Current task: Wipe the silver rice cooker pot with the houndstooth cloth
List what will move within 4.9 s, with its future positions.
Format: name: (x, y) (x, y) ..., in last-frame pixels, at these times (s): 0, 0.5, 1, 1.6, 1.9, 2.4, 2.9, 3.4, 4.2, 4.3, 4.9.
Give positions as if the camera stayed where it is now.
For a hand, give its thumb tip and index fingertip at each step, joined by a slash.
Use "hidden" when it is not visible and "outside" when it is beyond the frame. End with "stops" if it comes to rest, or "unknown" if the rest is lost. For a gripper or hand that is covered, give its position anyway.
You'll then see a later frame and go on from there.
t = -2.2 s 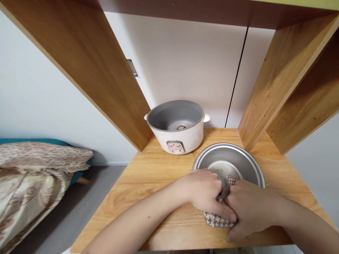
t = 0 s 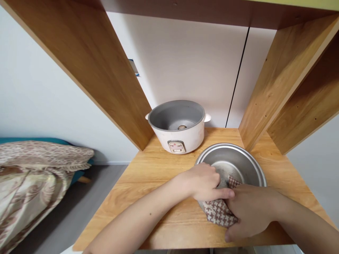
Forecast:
brown and white houndstooth cloth: (220, 209) (220, 208) (223, 205) (224, 207) (225, 207) (225, 208) (237, 214) (235, 218) (230, 213) stops
left hand: (236, 197)/(209, 193) (231, 195)/(211, 188) (237, 231)/(211, 206) (230, 236)/(211, 208) (229, 237)/(211, 209) (230, 238)/(212, 210) (234, 235)/(211, 206) (236, 238)/(210, 204) (229, 241)/(214, 209) (229, 241)/(214, 210) (229, 241)/(213, 212)
right hand: (229, 244)/(236, 224) (236, 240)/(239, 226) unknown

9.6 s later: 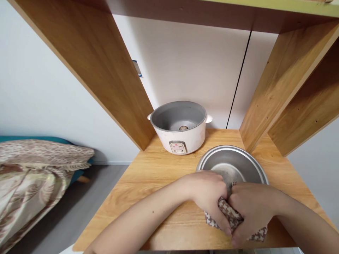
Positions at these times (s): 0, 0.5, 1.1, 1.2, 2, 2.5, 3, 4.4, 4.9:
left hand: (232, 240)/(215, 213) (232, 239)/(214, 214) (233, 239)/(212, 213) (235, 238)/(211, 212) (233, 212)/(212, 201) (227, 227)/(214, 202) outside/(213, 217) (232, 252)/(214, 217) (234, 251)/(213, 216)
right hand: (235, 248)/(243, 225) (235, 250)/(245, 224) (235, 251)/(247, 226) (235, 250)/(248, 226) (227, 246)/(243, 227) (236, 244)/(250, 224) (234, 245)/(243, 224) stops

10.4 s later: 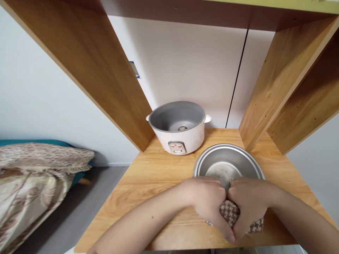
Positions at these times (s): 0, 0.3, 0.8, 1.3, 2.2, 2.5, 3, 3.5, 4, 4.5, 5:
left hand: (234, 247)/(213, 218) (233, 247)/(211, 218) (233, 228)/(211, 207) (234, 236)/(212, 211) (231, 249)/(211, 217) (231, 250)/(210, 217) (231, 250)/(211, 217) (233, 250)/(212, 217) (233, 250)/(211, 216) (232, 249)/(212, 216) (233, 249)/(215, 217)
right hand: (235, 244)/(238, 217) (235, 244)/(240, 219) (232, 246)/(244, 226) (235, 245)/(243, 224) (236, 246)/(246, 224) (236, 248)/(246, 226) (236, 248)/(245, 225) (235, 247)/(243, 225) (236, 249)/(239, 225) outside/(240, 227) (238, 249)/(239, 221)

